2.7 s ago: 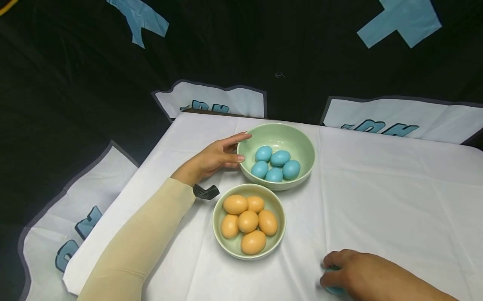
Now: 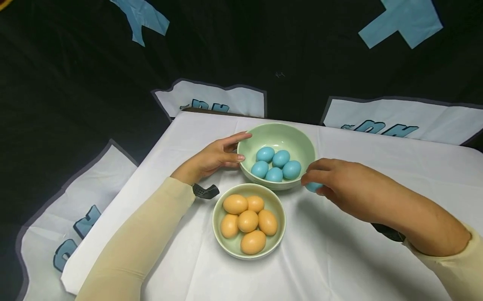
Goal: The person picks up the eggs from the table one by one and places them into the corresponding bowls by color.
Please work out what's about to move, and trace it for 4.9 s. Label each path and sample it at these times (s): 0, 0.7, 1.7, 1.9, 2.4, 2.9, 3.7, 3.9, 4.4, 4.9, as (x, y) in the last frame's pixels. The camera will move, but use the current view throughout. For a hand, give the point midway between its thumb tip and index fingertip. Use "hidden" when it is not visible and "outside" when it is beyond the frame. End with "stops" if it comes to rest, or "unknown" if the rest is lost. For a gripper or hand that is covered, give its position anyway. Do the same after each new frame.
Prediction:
blue egg: (315, 183) (313, 165) (300, 160) (297, 160) (292, 155) (288, 150) (288, 147) (289, 146) (287, 148) (286, 151)
right hand: (304, 191) (302, 172) (290, 165) (288, 164) (282, 159) (278, 155) (278, 150) stops

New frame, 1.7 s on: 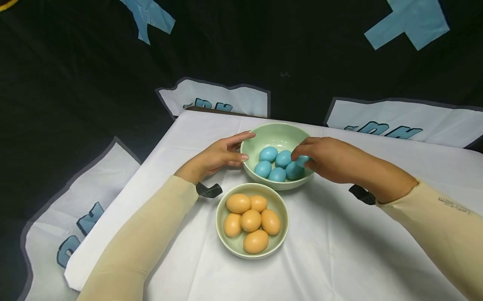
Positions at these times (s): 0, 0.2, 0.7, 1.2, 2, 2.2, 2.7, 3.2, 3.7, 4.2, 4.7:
blue egg: (304, 161) (302, 160) (296, 155) (292, 150) (292, 147) (292, 146) (291, 148) (290, 151) (289, 153) stops
right hand: (294, 165) (291, 164) (286, 159) (282, 155) (281, 150) (282, 149) (282, 150) (280, 150) (278, 153) stops

